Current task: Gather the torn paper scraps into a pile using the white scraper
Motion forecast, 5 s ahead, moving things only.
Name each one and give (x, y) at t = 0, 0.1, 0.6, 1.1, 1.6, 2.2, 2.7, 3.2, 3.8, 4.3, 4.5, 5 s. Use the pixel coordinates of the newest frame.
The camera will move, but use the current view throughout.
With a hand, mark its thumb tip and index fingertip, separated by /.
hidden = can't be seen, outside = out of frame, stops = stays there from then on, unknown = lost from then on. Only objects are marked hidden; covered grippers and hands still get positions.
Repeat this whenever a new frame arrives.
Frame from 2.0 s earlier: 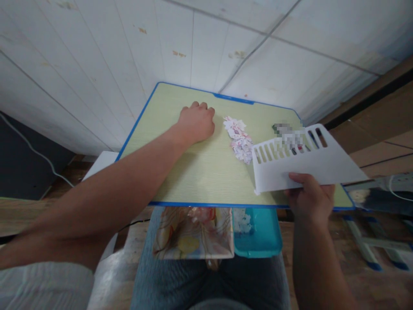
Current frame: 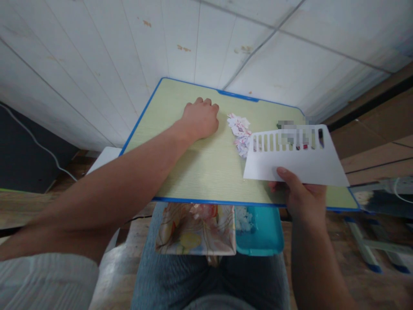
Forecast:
white slotted plastic scraper: (292, 157) (290, 158) (281, 167) (279, 166) (298, 158) (290, 159) (285, 163) (277, 169) (268, 172) (304, 156) (301, 142) (298, 136)
left hand: (215, 119)/(217, 112) (215, 120)/(217, 112) (214, 120)/(217, 112) (214, 119)/(217, 112) (214, 120)/(216, 113) (210, 120)/(213, 119) (206, 116)/(211, 113) (206, 116)/(211, 113) (183, 115)/(180, 103) (179, 114)/(176, 104) stops
right hand: (275, 167)/(283, 175) (272, 168)/(280, 177) (265, 176)/(272, 186) (263, 177)/(271, 188) (279, 167)/(287, 171) (272, 167)/(272, 186) (264, 173)/(267, 193) (257, 181)/(261, 200) (252, 186)/(258, 202) (292, 162)/(294, 164) (289, 150)/(288, 157) (278, 144)/(277, 152)

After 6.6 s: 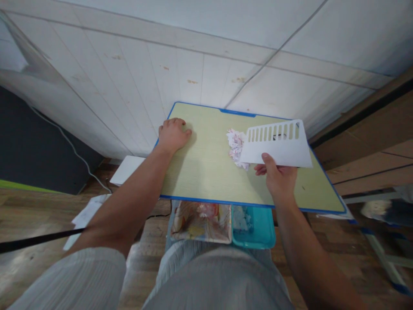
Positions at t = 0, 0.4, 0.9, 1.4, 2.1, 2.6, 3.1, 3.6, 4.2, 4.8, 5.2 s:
white slotted plastic scraper: (276, 145) (276, 151) (272, 155) (259, 166) (254, 170) (258, 168) (258, 162) (242, 126) (279, 149) (277, 145) (270, 148)
right hand: (260, 151)/(260, 162) (260, 158)/(262, 170) (257, 162)/(259, 174) (247, 174)/(250, 189) (244, 179)/(247, 191) (247, 178)/(251, 192) (252, 167)/(256, 171) (236, 130)/(239, 129) (265, 153)/(267, 160) (260, 151)/(261, 159) (254, 155)/(255, 165)

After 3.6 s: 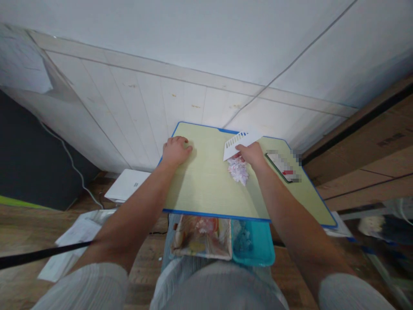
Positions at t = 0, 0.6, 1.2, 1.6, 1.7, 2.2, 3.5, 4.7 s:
white slotted plastic scraper: (239, 144) (273, 165) (270, 162) (265, 165) (258, 166) (261, 167) (276, 178) (285, 180)
pile of torn paper scraps: (238, 168) (236, 165) (234, 164) (232, 165) (229, 166) (230, 166) (237, 166) (237, 166)
right hand: (234, 148)/(236, 147) (261, 169)/(263, 175) (256, 167)/(258, 174) (251, 171)/(253, 180) (248, 171)/(250, 181) (249, 173)/(252, 183) (263, 182)/(267, 190) (271, 186)/(275, 192)

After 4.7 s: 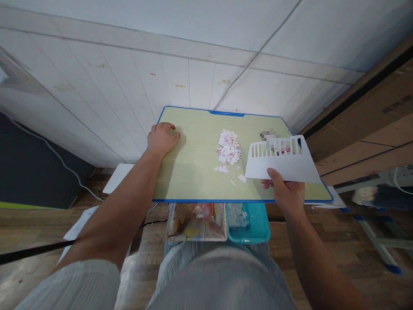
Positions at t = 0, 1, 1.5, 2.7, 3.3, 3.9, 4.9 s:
white slotted plastic scraper: (279, 160) (278, 174) (281, 167) (269, 169) (284, 163) (270, 162) (252, 174)
right hand: (265, 167)/(269, 173) (268, 180)/(276, 187) (266, 175)/(270, 185) (260, 175)/(265, 186) (269, 169)/(273, 172) (256, 171)/(261, 178) (241, 185)/(246, 199)

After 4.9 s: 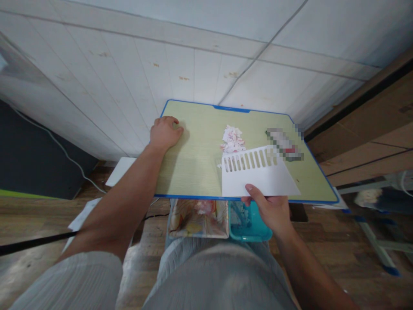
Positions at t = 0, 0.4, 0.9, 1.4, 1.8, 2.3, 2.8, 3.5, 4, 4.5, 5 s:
white slotted plastic scraper: (256, 172) (275, 164) (267, 156) (279, 163) (269, 159) (278, 160) (281, 160) (276, 161) (277, 163) (286, 167) (279, 172)
right hand: (244, 183)/(248, 197) (264, 171)/(266, 172) (250, 164)/(252, 173) (266, 171)/(271, 180) (253, 168)/(255, 177) (264, 168)/(267, 177) (265, 168)/(266, 176) (261, 168)/(264, 177) (263, 172)/(265, 182) (271, 175)/(277, 186) (271, 178)/(279, 186)

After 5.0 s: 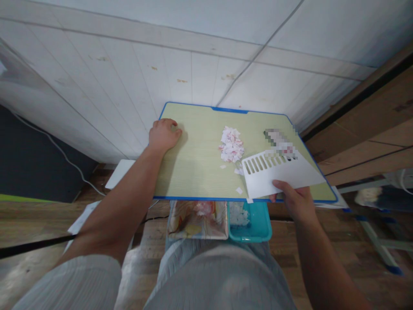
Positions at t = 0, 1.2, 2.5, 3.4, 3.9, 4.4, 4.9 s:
white slotted plastic scraper: (277, 172) (283, 158) (280, 160) (278, 163) (285, 160) stops
right hand: (270, 178)/(278, 186) (267, 167)/(269, 178) (266, 167)/(269, 177) (264, 172)/(268, 184) (267, 171)/(273, 183) (269, 168)/(272, 178) (271, 167)/(275, 176)

